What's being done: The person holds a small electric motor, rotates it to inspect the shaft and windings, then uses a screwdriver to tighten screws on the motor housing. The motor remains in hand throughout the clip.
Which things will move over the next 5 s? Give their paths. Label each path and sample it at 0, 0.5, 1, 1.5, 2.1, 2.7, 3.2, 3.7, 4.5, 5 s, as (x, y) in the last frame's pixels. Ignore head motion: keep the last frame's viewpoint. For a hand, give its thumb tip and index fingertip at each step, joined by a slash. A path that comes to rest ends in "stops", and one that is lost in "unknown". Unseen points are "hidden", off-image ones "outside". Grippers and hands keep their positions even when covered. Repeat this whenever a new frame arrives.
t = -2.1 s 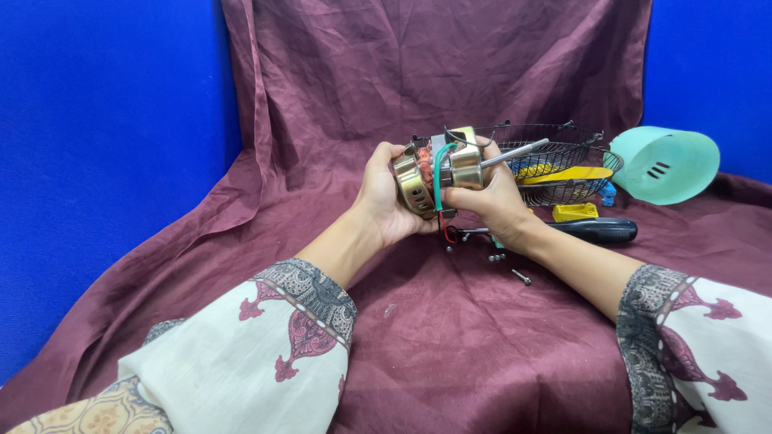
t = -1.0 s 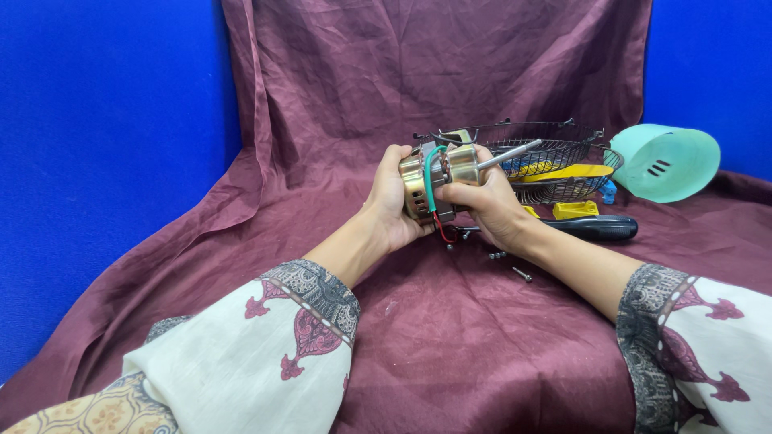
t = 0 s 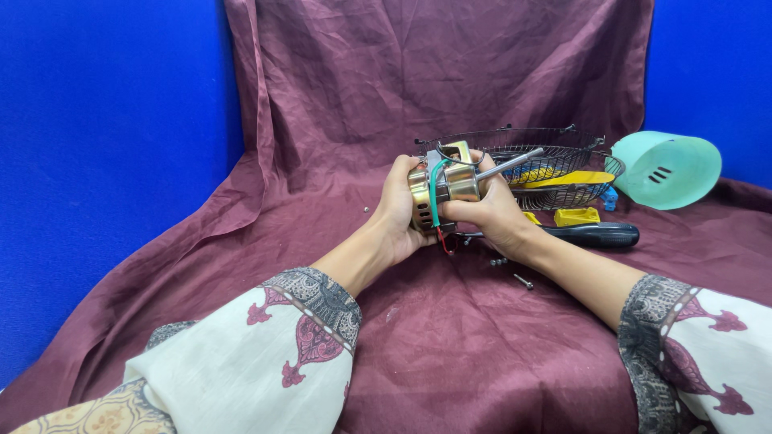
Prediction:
left hand: (416, 158)/(460, 177) (405, 154)/(453, 170) (407, 153)/(449, 173) (410, 152)/(450, 173) (427, 161)/(458, 188) (406, 166)/(436, 182) (416, 160)/(447, 179) (418, 168)/(443, 178) stops
right hand: (443, 208)/(450, 154) (441, 204)/(450, 152) (440, 201)/(451, 153) (443, 197)/(450, 154) (440, 205)/(442, 168) (432, 168)/(424, 176) (452, 171)/(442, 172) (439, 174)/(448, 156) (443, 175)/(450, 157) (447, 172)/(447, 154)

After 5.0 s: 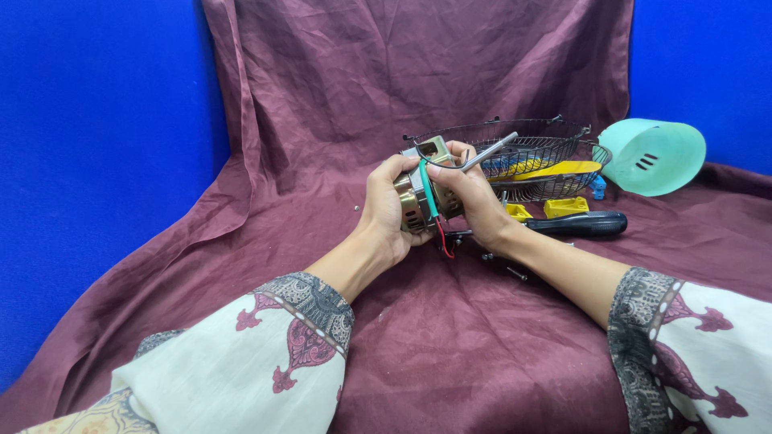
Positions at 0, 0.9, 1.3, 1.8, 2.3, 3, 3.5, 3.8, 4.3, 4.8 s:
brass-colored electric motor: (423, 189) (423, 192) (421, 192) (420, 186) (416, 181) (426, 180) (424, 182) (431, 181) (451, 160) (402, 166)
left hand: (410, 157)/(429, 172) (404, 160)/(422, 177) (403, 159)/(423, 173) (409, 159)/(402, 149) (408, 158)/(400, 145) (420, 159)/(410, 144) (385, 139)/(410, 149) (406, 136)/(390, 139) (474, 201)/(425, 119) (423, 168)/(393, 160)
right hand: (435, 166)/(435, 148) (437, 179)/(426, 153) (440, 182)/(424, 158) (445, 172)/(422, 156) (448, 177)/(425, 156) (445, 138)/(414, 152) (429, 154)/(397, 171) (441, 149)/(406, 156) (479, 118)/(439, 136) (453, 133)/(407, 166)

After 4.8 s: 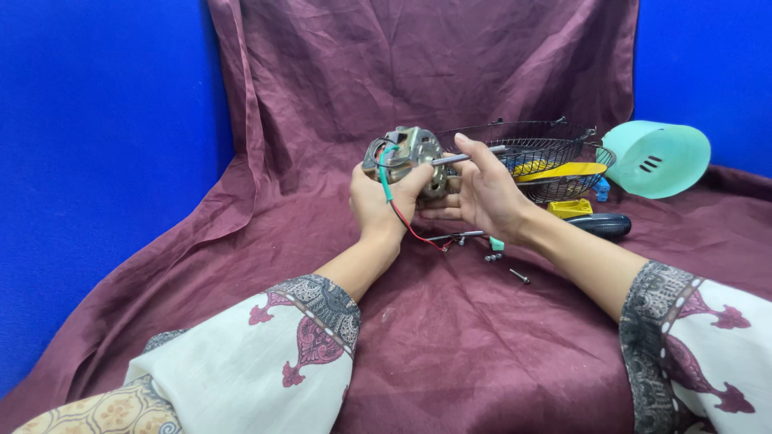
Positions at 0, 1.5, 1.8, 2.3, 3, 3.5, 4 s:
brass-colored electric motor: (407, 163) (393, 152) (416, 158) (416, 167) (426, 178) (426, 187) (421, 198)
long silver screw: hidden (466, 135) (443, 142) (442, 150) hidden hidden (440, 167)
left hand: (427, 165)/(397, 157) (420, 179)/(375, 141) (440, 190)/(402, 137) (440, 192)/(404, 147) (438, 206)/(412, 151) (433, 214)/(421, 158) (416, 215)/(418, 166)
right hand: (458, 130)/(411, 163) (476, 127)/(480, 116) (459, 147)/(462, 139) (454, 159)/(444, 147) (458, 163)/(451, 157) (451, 170)/(438, 155) (447, 175)/(437, 162)

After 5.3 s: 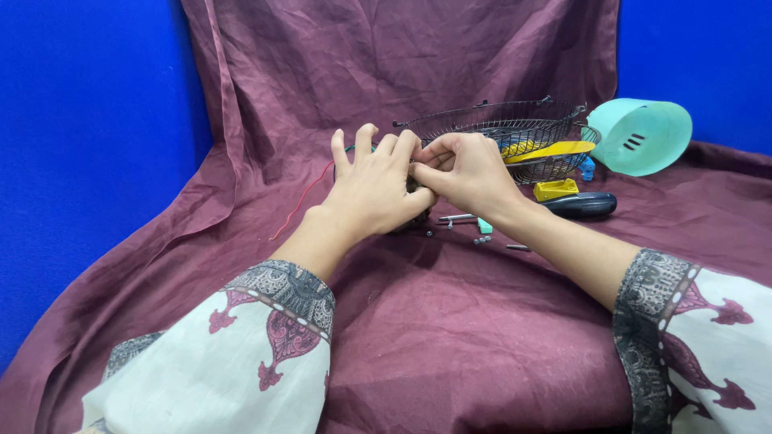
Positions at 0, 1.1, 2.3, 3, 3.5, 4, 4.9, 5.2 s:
brass-colored electric motor: (413, 205) (391, 202) stops
small silver nut: (428, 233) (428, 233) (416, 231) (423, 176) (420, 162) (418, 164) (413, 168) (411, 172)
left hand: (426, 195)/(413, 151) (385, 181)/(423, 162) (379, 179)/(410, 164) (384, 186)/(411, 165) (391, 178)/(409, 164) stops
right hand: (415, 168)/(424, 160) (401, 174)/(427, 140) (422, 236)/(416, 225) (428, 181)/(425, 183) (431, 167)/(424, 155) (425, 167)/(418, 158) (418, 173)/(416, 161) (416, 176)/(414, 166)

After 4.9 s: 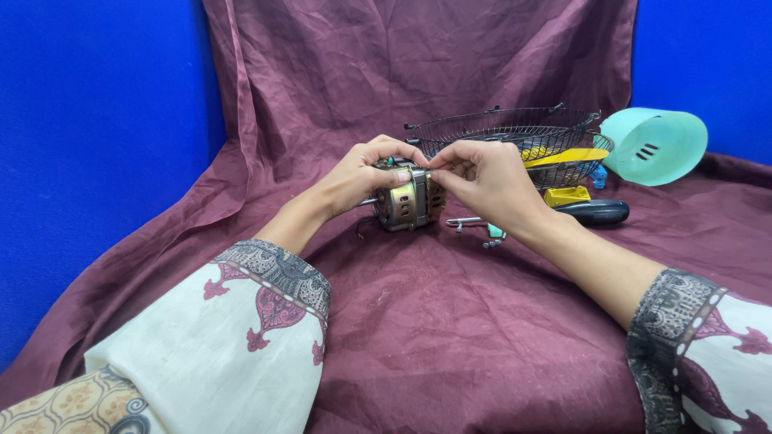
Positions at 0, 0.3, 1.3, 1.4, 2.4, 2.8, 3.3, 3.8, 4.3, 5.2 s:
right hand: (434, 175)/(433, 163) (432, 178)/(430, 167) (436, 174)/(437, 164) (436, 174)/(436, 162) (435, 176)/(429, 166) (435, 178)/(439, 167) (435, 176)/(433, 164) (437, 172)/(435, 165) (437, 167)/(456, 145) (437, 171)/(451, 156)

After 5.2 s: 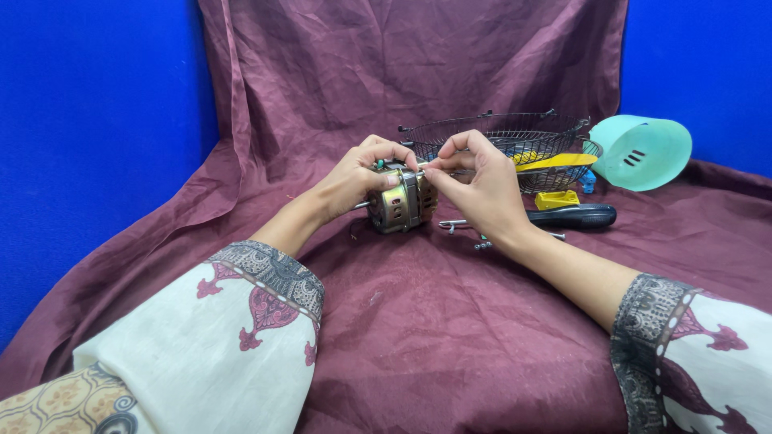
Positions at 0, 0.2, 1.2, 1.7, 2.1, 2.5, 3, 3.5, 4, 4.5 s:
right hand: (432, 173)/(445, 158) (428, 170)/(445, 152) (430, 178)/(436, 158) (434, 170)/(433, 163) (434, 174)/(432, 166) (428, 179)/(432, 173) (427, 174)/(426, 164) (428, 174)/(440, 146) stops

